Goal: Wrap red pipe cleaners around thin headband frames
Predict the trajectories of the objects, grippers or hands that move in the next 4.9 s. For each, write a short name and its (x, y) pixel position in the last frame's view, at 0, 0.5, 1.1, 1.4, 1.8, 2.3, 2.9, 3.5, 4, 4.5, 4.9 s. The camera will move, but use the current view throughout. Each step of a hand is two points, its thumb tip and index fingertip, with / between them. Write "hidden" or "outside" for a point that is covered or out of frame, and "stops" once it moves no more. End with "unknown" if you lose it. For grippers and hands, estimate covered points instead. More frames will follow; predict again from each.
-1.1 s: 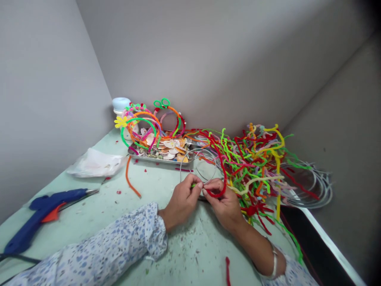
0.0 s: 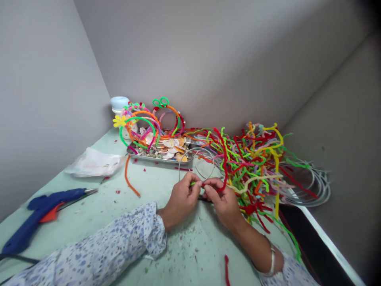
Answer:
long red pipe cleaner: (226, 163) (215, 215) (209, 204) (206, 206) (200, 205) (198, 207) (200, 212) (205, 216) (217, 220) (235, 191) (246, 185)
left hand: (200, 182)/(201, 185) (201, 183)/(201, 187) (201, 185)/(200, 185) (201, 185)/(201, 186) (202, 185)/(201, 186) (202, 186)/(202, 187) (203, 186)/(202, 188) (202, 185)/(202, 189) (202, 185)/(200, 190) (194, 179)/(196, 180) (197, 181)/(199, 181)
right hand: (207, 187)/(204, 186) (205, 185)/(204, 188) (206, 185)/(205, 187) (207, 186)/(206, 189) (207, 187)/(206, 190) (208, 187)/(207, 191) (207, 186)/(207, 190) (207, 187)/(205, 190) (208, 187)/(205, 189) (211, 183)/(211, 196) (205, 187)/(200, 184)

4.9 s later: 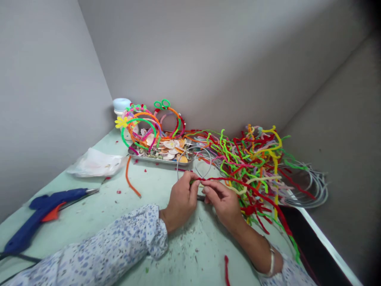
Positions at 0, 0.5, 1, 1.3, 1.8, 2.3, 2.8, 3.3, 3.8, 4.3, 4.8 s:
long red pipe cleaner: (245, 186) (237, 186) (235, 188) (235, 188) (235, 187) (234, 184) (233, 183) (232, 183) stops
thin gray headband frame: (194, 146) (194, 143) (196, 144) (195, 144) (195, 144) (196, 145) (199, 148) (202, 151) (203, 154) (202, 154) (198, 151)
left hand: (197, 181)/(199, 182) (202, 185)/(204, 186) (201, 185)/(204, 185) (202, 184)/(204, 186) (202, 185)/(203, 185) (203, 186)/(204, 187) (203, 187)/(205, 190) (206, 189)/(208, 194) (206, 191)/(209, 195) (204, 190)/(208, 194) (203, 189)/(207, 185)
right hand: (205, 188)/(200, 185) (206, 184)/(204, 186) (206, 185)/(206, 188) (206, 184)/(205, 187) (207, 184)/(205, 185) (207, 184)/(206, 187) (209, 185)/(209, 191) (210, 184)/(212, 192) (210, 185)/(211, 190) (212, 182)/(211, 191) (210, 181)/(209, 186)

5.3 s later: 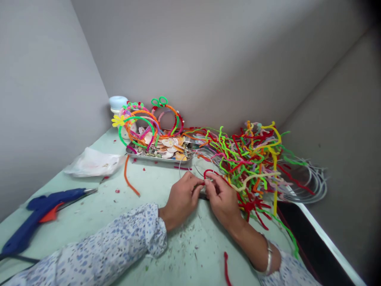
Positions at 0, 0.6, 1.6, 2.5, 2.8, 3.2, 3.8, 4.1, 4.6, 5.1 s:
long red pipe cleaner: (227, 182) (213, 175) (223, 158) (238, 183) (238, 184) (240, 184) (243, 184) (244, 182) (244, 181) (243, 175)
right hand: (208, 182)/(205, 175) (204, 188)/(201, 181) (209, 185)/(204, 179) (207, 186)/(202, 186) (206, 186)/(202, 185) (203, 189)/(206, 183) (207, 183)/(207, 187) stops

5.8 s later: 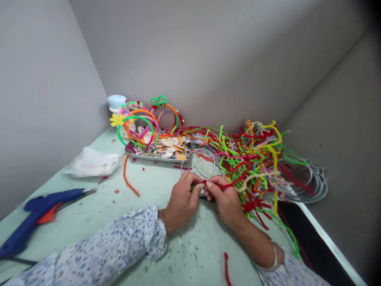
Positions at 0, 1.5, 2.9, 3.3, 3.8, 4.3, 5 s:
long red pipe cleaner: (243, 175) (230, 163) (193, 152) (192, 152) (198, 163) stops

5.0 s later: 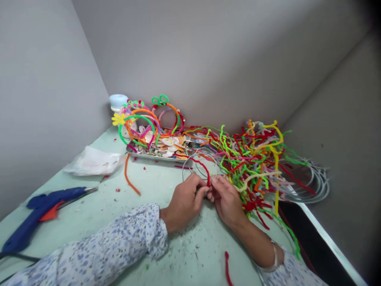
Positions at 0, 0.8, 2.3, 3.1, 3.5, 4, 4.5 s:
long red pipe cleaner: (200, 163) (201, 160) (207, 160) (185, 170) (188, 195) (192, 206) (228, 213)
right hand: (212, 178)/(210, 186) (216, 176)/(214, 175) (215, 183)/(215, 187) (209, 182)/(207, 184) (211, 182)/(209, 183) (207, 183)/(210, 183) (210, 180)/(209, 186)

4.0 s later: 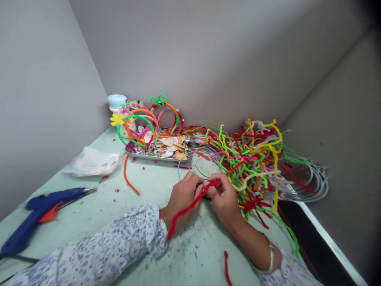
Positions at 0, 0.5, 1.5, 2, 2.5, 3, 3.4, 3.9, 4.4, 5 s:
long red pipe cleaner: (192, 206) (228, 213) (238, 221) (244, 225) (244, 224) (244, 223) (241, 221) (227, 198) (212, 210) (211, 200)
thin gray headband frame: (195, 148) (194, 149) (195, 148) (196, 148) (197, 148) (198, 148) (199, 148) (190, 141) (192, 141) (193, 141)
left hand: (202, 186)/(205, 188) (202, 183)/(205, 186) (202, 183)/(204, 186) (202, 184)/(203, 186) (202, 184)/(205, 187) (201, 182)/(203, 185) (201, 183)/(204, 186) (194, 176)/(196, 176) (199, 179)/(201, 181) (202, 182)/(203, 185)
right hand: (206, 183)/(210, 183) (209, 179)/(208, 186) (209, 179)/(206, 187) (207, 181)/(205, 186) (208, 181)/(206, 186) (208, 181)/(204, 182) (208, 180)/(206, 186) (218, 174)/(218, 170) (206, 180)/(202, 182) (207, 179)/(205, 185)

